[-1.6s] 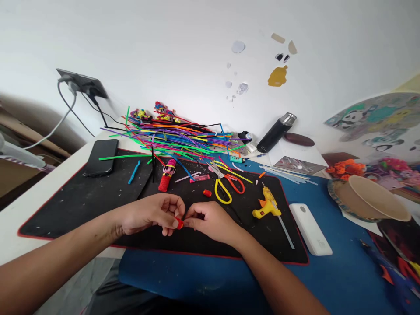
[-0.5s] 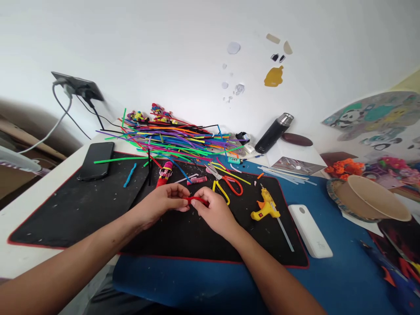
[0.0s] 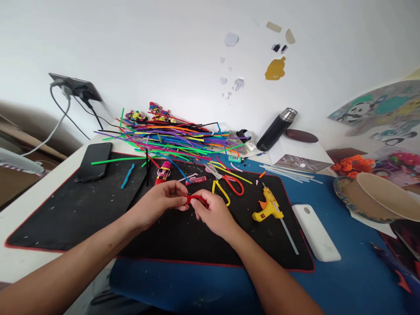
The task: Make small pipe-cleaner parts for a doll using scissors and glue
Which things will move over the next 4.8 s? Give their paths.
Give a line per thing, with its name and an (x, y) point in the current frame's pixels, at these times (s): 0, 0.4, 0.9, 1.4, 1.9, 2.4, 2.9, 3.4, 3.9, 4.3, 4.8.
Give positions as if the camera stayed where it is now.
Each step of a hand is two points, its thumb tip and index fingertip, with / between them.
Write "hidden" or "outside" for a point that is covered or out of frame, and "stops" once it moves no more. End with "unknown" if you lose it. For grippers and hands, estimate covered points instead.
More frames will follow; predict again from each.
red coiled pipe cleaner: (189, 199) (207, 187) (216, 184) (211, 187) (200, 206) (202, 203) (201, 202) (202, 183) (196, 175) stops
left hand: (192, 200)/(186, 195) (208, 187)/(206, 180) (218, 184)/(215, 185) (213, 183)/(210, 182) (194, 165)/(192, 169) (195, 170)/(197, 174) (195, 170)/(197, 174) (203, 180)/(205, 176) (201, 177)/(197, 178) stops
right hand: (192, 200)/(191, 203) (208, 189)/(209, 193) (219, 185)/(223, 191) (213, 188)/(217, 193) (202, 207)/(205, 212) (205, 203)/(206, 210) (203, 203)/(206, 209) (204, 184)/(204, 189) (203, 180)/(199, 180) (204, 183)/(199, 184) (206, 180)/(202, 183)

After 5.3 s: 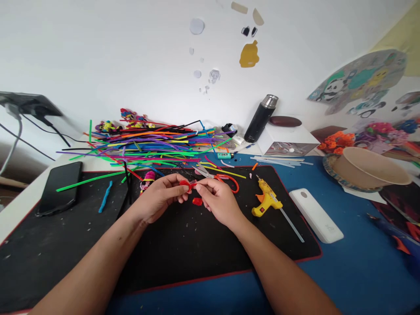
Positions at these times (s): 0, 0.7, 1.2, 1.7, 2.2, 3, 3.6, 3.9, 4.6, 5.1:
red coiled pipe cleaner: (186, 186) (185, 185) (178, 179) (162, 166) (165, 171) (168, 171) (173, 177) (174, 180) (171, 166) (180, 133)
scissors with red and yellow handles: (215, 178) (215, 178) (215, 178) (215, 178) (213, 184) (216, 192) (182, 212) (177, 222) (203, 226) (264, 230)
pink spiral pipe cleaner: hidden hidden hidden hidden hidden (212, 189) (176, 205) (179, 204) (198, 200) (184, 219)
left hand: (192, 188)/(187, 187) (191, 187)/(188, 185) (185, 184)/(182, 180) (167, 169)/(164, 168) (171, 173)/(170, 170) (172, 175)/(173, 172) (176, 182)/(177, 178) (177, 186)/(179, 182) (172, 164)/(169, 166) (185, 137)/(180, 137)
right hand: (196, 185)/(192, 188) (197, 184)/(194, 188) (207, 181)/(205, 183) (225, 188)/(224, 184) (217, 194)/(218, 181) (220, 196)/(221, 196) (190, 212)/(193, 202) (185, 213)/(188, 203) (206, 207)/(198, 196) (254, 202)/(228, 193)

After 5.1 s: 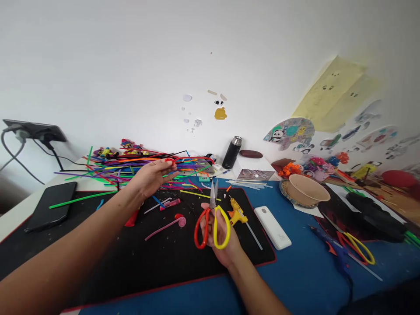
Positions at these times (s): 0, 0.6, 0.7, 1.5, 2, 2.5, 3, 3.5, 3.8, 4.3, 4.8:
red coiled pipe cleaner: (170, 162) (166, 188) (166, 189) (169, 201) (173, 204) (167, 194) (133, 177) (138, 180) (146, 185) (154, 189) (164, 194)
scissors with red and yellow handles: (213, 217) (190, 237) (189, 235) (185, 234) (186, 234) (204, 210) (204, 200) (205, 205) stops
pink spiral pipe cleaner: (173, 224) (173, 224) (173, 224) (173, 224) (173, 224) (173, 224) (173, 224) (173, 224) (165, 224) (196, 174) (201, 182)
red pipe cleaner offcut: hidden hidden hidden (202, 206) (189, 198) (189, 198) (189, 198) (189, 198) (189, 198) (189, 198) hidden
left hand: (173, 164)/(170, 165) (171, 189)/(170, 190) (170, 192)/(169, 192) (174, 203)/(173, 202) (180, 206)/(178, 205) (173, 196)/(171, 196) (137, 177)/(136, 180) (141, 180)/(141, 183) (148, 185)/(148, 188) (157, 190)/(158, 192) (167, 194)/(167, 195)
right hand: (216, 209)/(202, 207) (184, 231)/(178, 231) (180, 231)/(175, 231) (172, 228)/(171, 230) (172, 225)/(178, 233) (191, 203)/(196, 213) (199, 200)/(204, 196) (181, 216)/(181, 209) (171, 226)/(174, 227) (187, 183)/(187, 181) (168, 196)/(167, 197)

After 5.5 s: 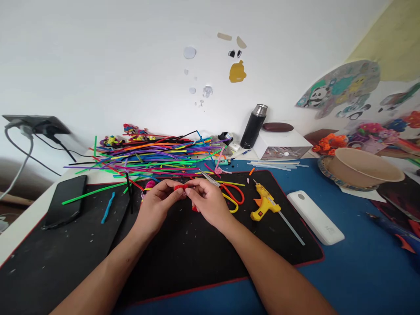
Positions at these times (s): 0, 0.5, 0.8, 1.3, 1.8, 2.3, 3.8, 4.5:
right hand: (186, 189)/(185, 188) (186, 190)/(186, 190) (186, 189)/(188, 189) (187, 188)/(190, 191) (188, 187)/(190, 192) (187, 186)/(193, 193) (186, 186)/(191, 192) (187, 185)/(194, 195)

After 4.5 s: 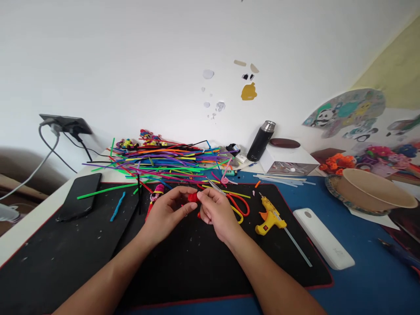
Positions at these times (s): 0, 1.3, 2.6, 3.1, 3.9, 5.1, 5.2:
left hand: (196, 201)/(196, 194) (188, 189)/(187, 195) (196, 200)/(194, 199) (197, 199)/(194, 197) (190, 194)/(193, 195) stops

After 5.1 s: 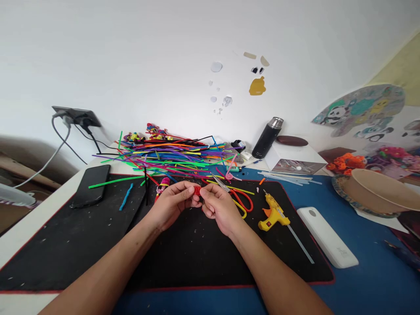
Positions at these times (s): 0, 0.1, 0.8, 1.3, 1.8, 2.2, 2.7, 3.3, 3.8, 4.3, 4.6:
red coiled pipe cleaner: (197, 190) (197, 189) (196, 188) (196, 188) (197, 189) (198, 190) (197, 191) (198, 189) (202, 202) (206, 214) (205, 215)
left hand: (196, 188)/(198, 189) (195, 187)/(199, 187) (200, 191)/(200, 189) (195, 189)/(197, 188) (198, 191)/(200, 189) (197, 191)/(199, 189) (200, 193)/(200, 192) (200, 191)/(198, 188) (204, 201)/(202, 200) (204, 215)/(208, 216) (206, 220)/(210, 217)
right hand: (201, 188)/(204, 196) (201, 187)/(205, 195) (200, 188)/(204, 195) (204, 186)/(203, 194) (202, 187)/(204, 195) (203, 186)/(204, 196) (202, 187)/(207, 198) (206, 183)/(207, 196) (209, 182)/(207, 187) stops

